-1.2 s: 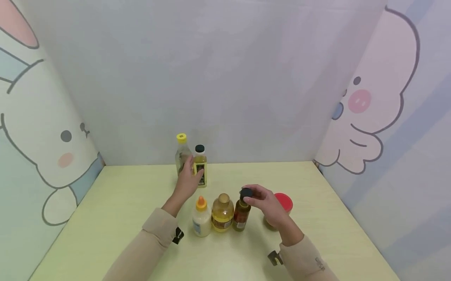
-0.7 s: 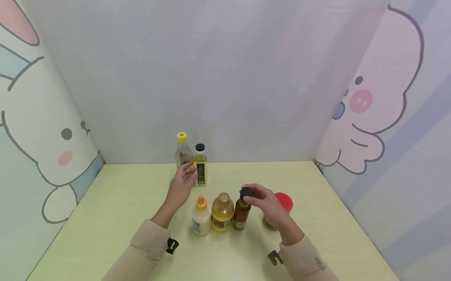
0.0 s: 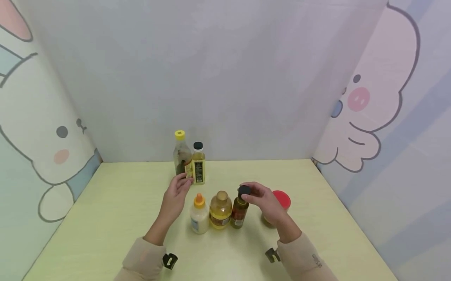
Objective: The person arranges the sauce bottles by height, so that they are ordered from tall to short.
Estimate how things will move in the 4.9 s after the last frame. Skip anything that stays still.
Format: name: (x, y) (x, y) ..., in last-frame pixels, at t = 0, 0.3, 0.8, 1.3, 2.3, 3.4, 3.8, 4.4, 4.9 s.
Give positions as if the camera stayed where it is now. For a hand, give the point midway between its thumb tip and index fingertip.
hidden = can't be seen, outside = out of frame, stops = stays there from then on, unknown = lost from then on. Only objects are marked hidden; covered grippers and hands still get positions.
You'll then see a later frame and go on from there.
small black-capped bottle with red label: (240, 210) (240, 210) (240, 210) (240, 210) (240, 210) (241, 209) (241, 208) (241, 198) (237, 190)
left hand: (187, 178) (190, 187) (190, 195) (194, 202) (201, 203) stops
right hand: (241, 193) (242, 194) (241, 193) (241, 193) (242, 193) (242, 193) (245, 190) (244, 177) (239, 169)

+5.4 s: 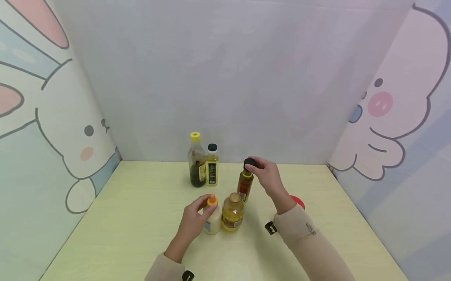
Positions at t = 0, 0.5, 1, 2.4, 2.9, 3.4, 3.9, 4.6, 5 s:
small black-capped bottle with red label: (245, 183) (238, 176) (234, 173) (226, 169) stops
right hand: (248, 162) (239, 157) (234, 154) (225, 149) (224, 149) (223, 151) (223, 152) (225, 151) (227, 153)

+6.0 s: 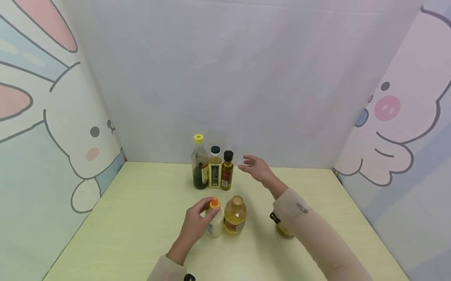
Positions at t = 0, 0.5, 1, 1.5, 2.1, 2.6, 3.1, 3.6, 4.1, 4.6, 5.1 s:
white squeeze bottle with orange cap: (215, 221) (215, 221) (215, 221) (215, 221) (215, 221) (215, 221) (215, 221) (215, 221) (214, 219) (212, 213) (212, 201)
right hand: (241, 162) (248, 165) (257, 171) (265, 177) (277, 187) (287, 194) (294, 203) (297, 209) stops

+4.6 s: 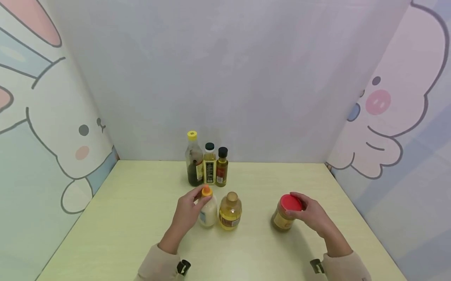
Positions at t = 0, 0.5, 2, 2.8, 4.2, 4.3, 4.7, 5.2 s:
white squeeze bottle with orange cap: (208, 210) (207, 198) (234, 181) (239, 177) (236, 174) stops
left hand: (208, 193) (207, 181) (238, 166) (245, 161) (240, 159) stops

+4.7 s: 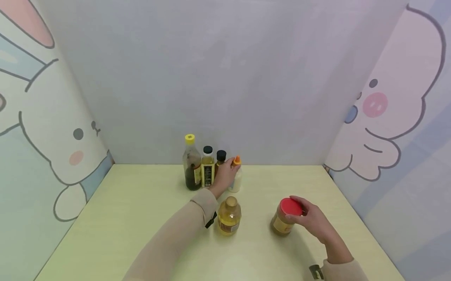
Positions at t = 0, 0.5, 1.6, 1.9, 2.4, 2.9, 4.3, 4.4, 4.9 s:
left hand: (238, 162) (237, 163) (229, 175) (230, 180) (230, 189) (231, 197) (234, 204) (234, 204) (237, 199)

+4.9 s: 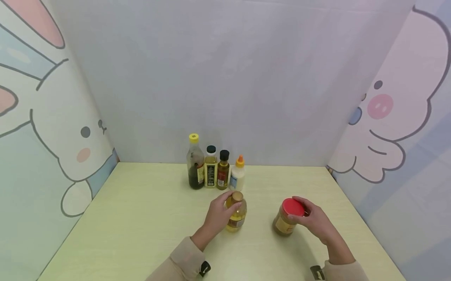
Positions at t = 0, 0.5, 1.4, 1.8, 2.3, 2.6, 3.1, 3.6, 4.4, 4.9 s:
round yellow oil bottle with gold cap: (236, 212) (244, 206) (252, 195) (255, 189) (257, 186) (257, 182) (257, 181) stops
left hand: (239, 198) (247, 191) (259, 180) (261, 175) (263, 172) (263, 169) (264, 168) (261, 167) stops

